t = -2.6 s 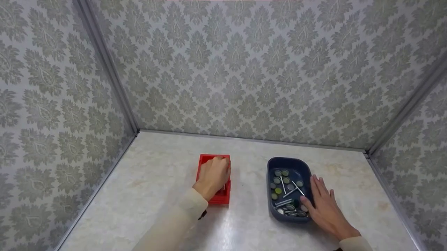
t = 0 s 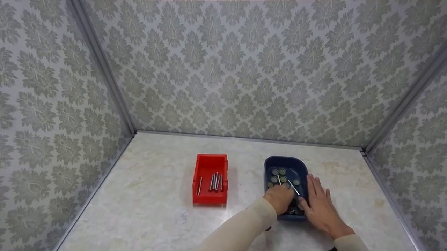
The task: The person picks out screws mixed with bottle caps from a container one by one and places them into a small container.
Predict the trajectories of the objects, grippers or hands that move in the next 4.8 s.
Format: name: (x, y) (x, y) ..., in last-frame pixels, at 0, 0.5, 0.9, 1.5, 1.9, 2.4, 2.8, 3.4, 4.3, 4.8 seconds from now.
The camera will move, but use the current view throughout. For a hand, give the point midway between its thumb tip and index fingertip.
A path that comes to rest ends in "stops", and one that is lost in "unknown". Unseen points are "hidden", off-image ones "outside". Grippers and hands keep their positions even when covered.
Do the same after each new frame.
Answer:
long silver screw: hidden hidden hidden hidden (274, 185) (265, 180) (253, 173) (232, 164) (213, 168) hidden

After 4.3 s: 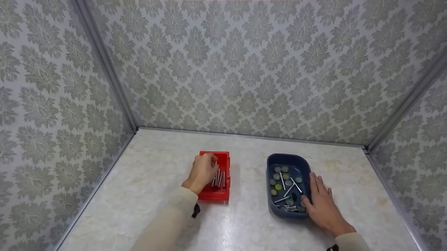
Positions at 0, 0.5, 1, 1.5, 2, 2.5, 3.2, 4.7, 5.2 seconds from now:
long silver screw: (216, 165) hidden hidden hidden hidden (210, 179) stops
left hand: (214, 162) (213, 166) (212, 167) (215, 163) (233, 165) (260, 177) (281, 184) (289, 187) unknown

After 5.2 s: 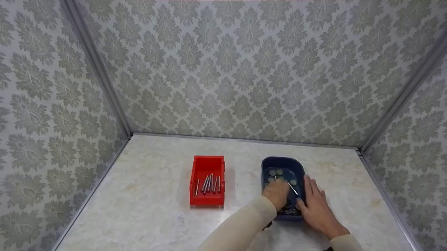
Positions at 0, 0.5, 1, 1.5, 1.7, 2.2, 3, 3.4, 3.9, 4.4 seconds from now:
long silver screw: hidden hidden (282, 190) (280, 189) (276, 188) (262, 184) (246, 177) (237, 173) (229, 169) (216, 168)

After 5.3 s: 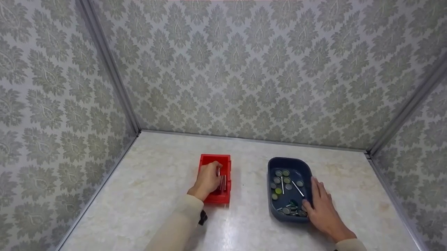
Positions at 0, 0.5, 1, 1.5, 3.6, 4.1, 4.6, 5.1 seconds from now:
left hand: (218, 170) (218, 171) (223, 166) (242, 173) (286, 193) (286, 192) (286, 190) (285, 194)

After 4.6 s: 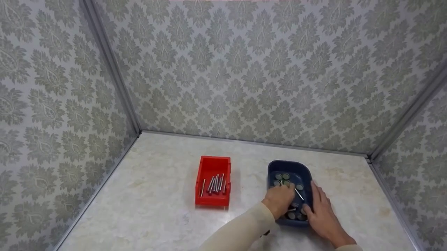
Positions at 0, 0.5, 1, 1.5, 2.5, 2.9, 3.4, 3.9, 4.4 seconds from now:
long silver screw: hidden hidden (288, 195) (278, 189) (224, 169) (215, 171) (215, 173) stops
left hand: (285, 194) (285, 198) (287, 194) (277, 187) (224, 166) (215, 168) (214, 170) stops

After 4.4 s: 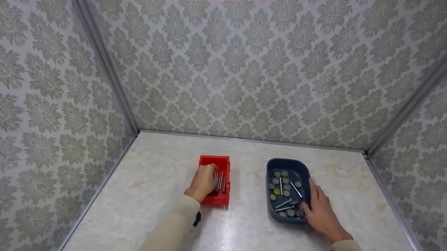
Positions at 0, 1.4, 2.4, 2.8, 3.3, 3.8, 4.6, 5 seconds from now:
long silver screw: (283, 204) (283, 204) hidden hidden hidden hidden (271, 184) (257, 180)
left hand: (214, 172) (240, 173) unknown

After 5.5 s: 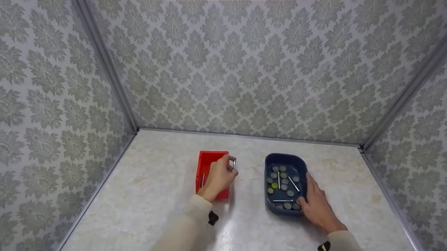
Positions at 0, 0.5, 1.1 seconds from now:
long silver screw: (234, 165) (219, 165) hidden
left hand: (232, 163) (217, 164) (211, 167)

